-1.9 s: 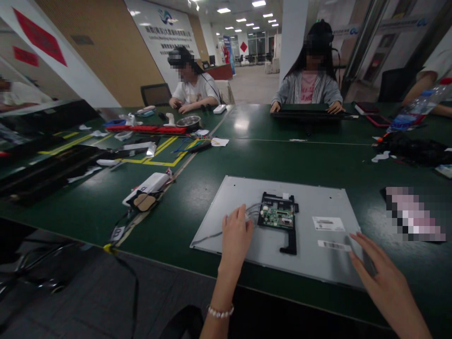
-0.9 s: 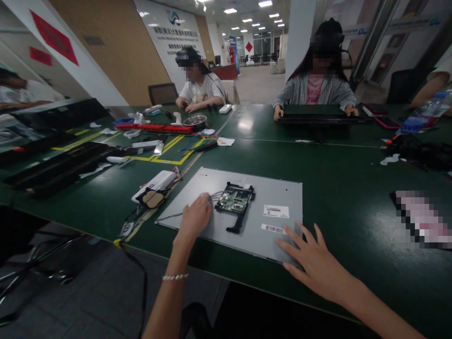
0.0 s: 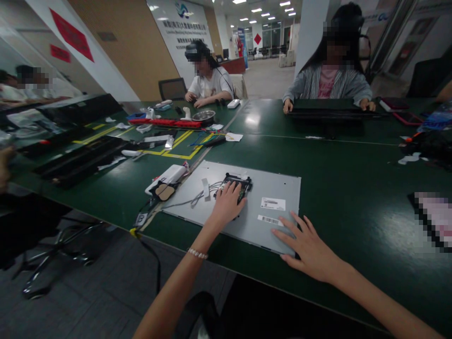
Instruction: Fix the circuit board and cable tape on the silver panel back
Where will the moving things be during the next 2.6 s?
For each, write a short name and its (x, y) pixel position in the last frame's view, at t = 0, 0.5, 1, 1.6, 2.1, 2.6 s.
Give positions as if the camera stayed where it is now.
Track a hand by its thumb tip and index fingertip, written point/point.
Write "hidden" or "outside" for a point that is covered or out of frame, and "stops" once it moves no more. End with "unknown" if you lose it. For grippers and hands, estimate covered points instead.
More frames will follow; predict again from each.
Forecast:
green circuit board in black bracket: (232, 190) (227, 177) stops
left hand: (244, 198)/(241, 184) (238, 182)/(235, 171) (234, 177)/(230, 169) (204, 175)/(205, 176) (224, 156)/(225, 157) (232, 161)/(235, 155)

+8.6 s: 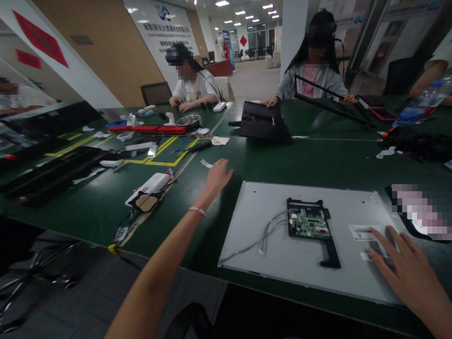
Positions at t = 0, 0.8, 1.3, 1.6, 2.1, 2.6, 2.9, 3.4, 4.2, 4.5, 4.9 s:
long white tape strip: (206, 164) (215, 162) (215, 161) (240, 173) (261, 198) (261, 200) (259, 201) stops
short white tape piece: hidden (222, 166) (221, 164) (234, 175) (269, 204) (269, 207) (286, 204) (313, 201) stops
left hand: (235, 171)/(232, 163) (220, 168)/(223, 167) (220, 167)/(219, 170) (236, 177)/(237, 179) (272, 213)/(268, 209) (264, 216)/(269, 217) (260, 214)/(264, 219) (304, 241)/(304, 219) (305, 240)/(310, 223) stops

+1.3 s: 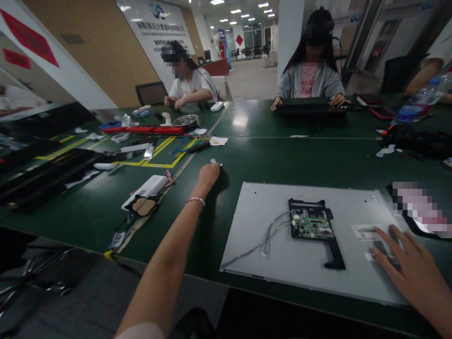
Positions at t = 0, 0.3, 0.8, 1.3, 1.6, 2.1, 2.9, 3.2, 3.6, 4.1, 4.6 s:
long white tape strip: (214, 162) (241, 174) (263, 199) (263, 201) stops
short white tape piece: (220, 165) (234, 176) (271, 206) (271, 208) (288, 205) (316, 201) (318, 201) (318, 201) (318, 199) (320, 201) (322, 202)
left hand: (220, 168)/(219, 170) (237, 178)/(237, 180) (274, 214)/(270, 210) (267, 217)/(271, 219) (262, 215)/(266, 220) (308, 242)/(308, 219) (309, 241)/(313, 223) (308, 240)/(312, 223) (309, 240)/(313, 224) (309, 241)/(312, 219) (258, 199)/(261, 190)

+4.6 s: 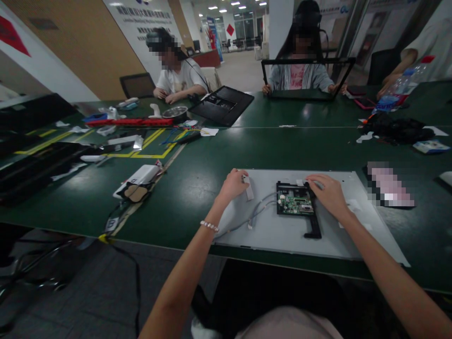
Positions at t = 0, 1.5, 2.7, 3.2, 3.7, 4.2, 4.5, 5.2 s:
long white tape strip: (249, 188) (262, 207) stops
left hand: (246, 184)/(248, 176) (260, 216)/(267, 211) (260, 215)/(263, 206) (260, 215)/(263, 203) stops
right hand: (310, 181)/(306, 181) (268, 234)/(257, 223) unknown

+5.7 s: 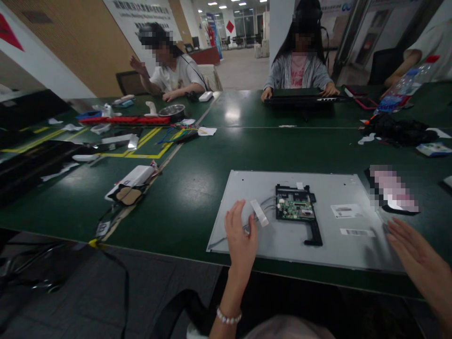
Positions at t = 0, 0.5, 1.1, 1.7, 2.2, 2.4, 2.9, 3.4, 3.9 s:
silver display panel: (299, 216) (276, 214) (252, 212) (224, 203) (217, 201) stops
green circuit board in black bracket: (295, 206) (295, 206) (295, 206) (295, 206) (215, 190) (215, 190) (207, 178) stops
left hand: (250, 216)/(246, 202) (255, 224)/(253, 208) (255, 224)/(257, 209) (254, 226)/(258, 211) (228, 204)/(223, 187) (226, 199)/(221, 185) (219, 183)/(213, 173) (212, 169)/(215, 161) (201, 164)/(207, 156)

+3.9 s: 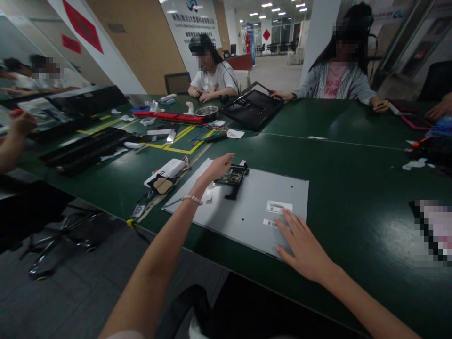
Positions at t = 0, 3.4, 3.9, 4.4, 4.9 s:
silver display panel: (241, 202) (241, 202) (321, 235) (328, 235) (330, 235)
green circuit board in black bracket: (232, 175) (232, 175) (232, 175) (232, 175) (297, 198)
left hand: (229, 164)/(235, 157) (226, 184)/(229, 183) (251, 194)/(249, 187) (255, 196)/(256, 189) (255, 199)/(256, 192)

